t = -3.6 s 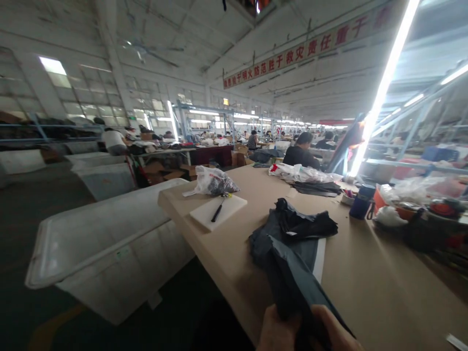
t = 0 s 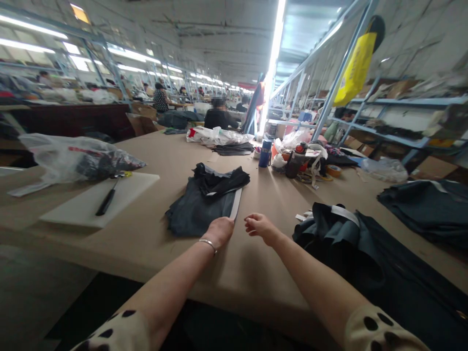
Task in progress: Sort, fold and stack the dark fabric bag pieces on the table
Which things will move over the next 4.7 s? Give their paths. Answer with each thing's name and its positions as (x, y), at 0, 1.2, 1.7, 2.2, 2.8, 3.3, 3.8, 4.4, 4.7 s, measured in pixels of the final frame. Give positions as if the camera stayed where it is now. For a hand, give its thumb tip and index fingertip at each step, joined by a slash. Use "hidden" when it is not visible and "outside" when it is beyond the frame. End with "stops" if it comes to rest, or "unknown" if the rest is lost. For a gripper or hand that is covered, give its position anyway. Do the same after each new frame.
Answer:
dark fabric bag piece: (203, 210) (244, 262) (225, 277) (227, 285) (228, 296) (255, 215) (259, 222) (390, 279) (390, 279)
right hand: (246, 222)/(243, 224) (235, 241)/(237, 235) (245, 225)/(231, 236) unknown

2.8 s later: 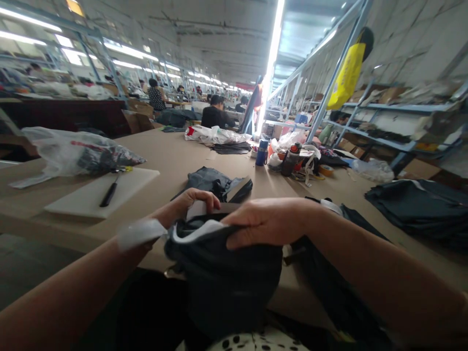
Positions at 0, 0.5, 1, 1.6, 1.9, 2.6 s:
dark fabric bag piece: (227, 268) (251, 205) (254, 207) (364, 258) stops
dark fabric bag piece: (223, 186) (223, 186) (223, 186) (223, 186) (223, 186) (214, 198)
left hand: (211, 212)/(209, 216) (207, 203)/(214, 211) (206, 226)/(205, 226) (204, 228)/(205, 228) (204, 227)/(204, 228) (224, 210)/(224, 211)

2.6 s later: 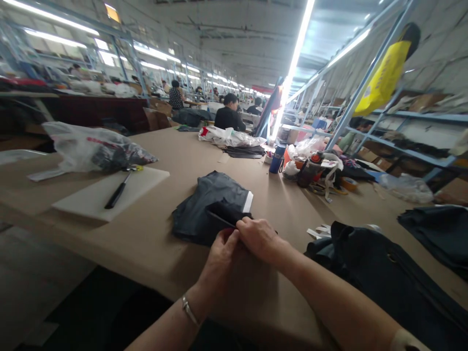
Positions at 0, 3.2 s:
dark fabric bag piece: (227, 216) outside
stack of dark zippered bag pieces: (377, 297) (433, 344)
left hand: (237, 233)/(236, 231) outside
right hand: (242, 231)/(241, 232) outside

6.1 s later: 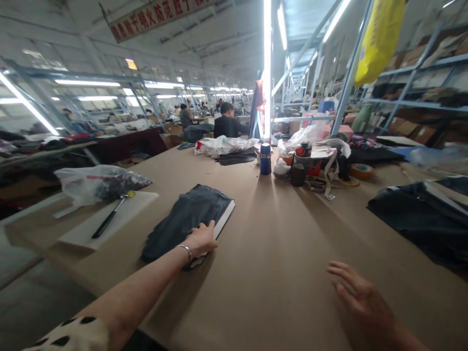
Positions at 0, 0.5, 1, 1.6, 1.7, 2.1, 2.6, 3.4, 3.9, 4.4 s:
stack of dark pieces with pale strips: (190, 222) (177, 225) (166, 216) (156, 213) (154, 214) (154, 254) (181, 303) (208, 294) (194, 305) (153, 341)
dark fabric bag piece: hidden hidden hidden hidden hidden hidden (271, 275) (264, 258) (282, 269) (280, 262)
left hand: (212, 245)/(212, 223) (171, 223)/(175, 219) (187, 246)/(188, 221) (157, 230)/(160, 226) (156, 233)/(159, 229) (162, 269)/(178, 253) (184, 303)/(201, 280) (203, 319)/(213, 299) (213, 299)/(216, 297) (183, 289)/(189, 277)
right hand: (334, 282)/(324, 272) (208, 236)/(209, 237) (193, 219)/(191, 225) (184, 230)/(191, 224) (183, 224)/(192, 219) (195, 233)/(201, 229) (274, 248)/(273, 230) (255, 291)/(254, 285) (331, 297)/(353, 283) (252, 286)/(251, 289)

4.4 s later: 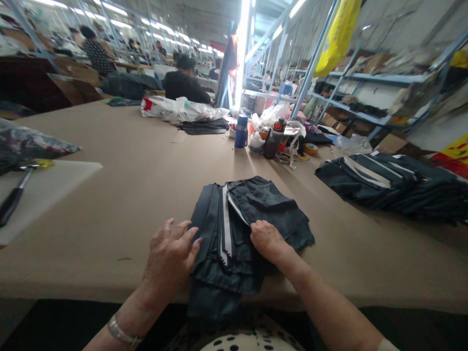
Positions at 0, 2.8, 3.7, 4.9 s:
dark fabric bag piece: (269, 213) (315, 252) (349, 242) (349, 242)
dark fabric bag piece: hidden hidden (259, 217) (236, 253)
left hand: (201, 242)/(202, 233) (239, 208)/(238, 203) (222, 221)/(219, 216) outside/(281, 320)
right hand: (253, 231)/(251, 234) (334, 204)/(321, 200) (214, 232)/(218, 228) (263, 219)/(264, 221)

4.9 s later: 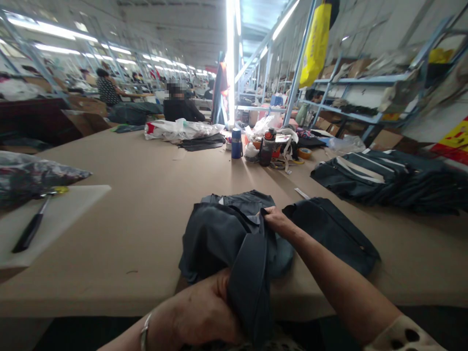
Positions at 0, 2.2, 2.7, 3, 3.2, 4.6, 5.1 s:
dark fabric bag piece: (230, 253) (342, 243) (336, 244) stops
dark fabric bag piece: hidden (251, 233) (254, 226) (256, 225) (256, 229) (230, 265) (210, 270)
left hand: (247, 339)/(267, 305) (214, 235)/(213, 231) (207, 230)/(207, 229) (208, 233)/(207, 231) (217, 228)/(217, 229) (195, 230)/(195, 230) unknown
right hand: (257, 222)/(259, 225) (352, 209)/(354, 207) (210, 255)/(216, 236) (229, 234)/(230, 237) (235, 235)/(238, 239) (277, 274)/(275, 280) (244, 228)/(238, 231)

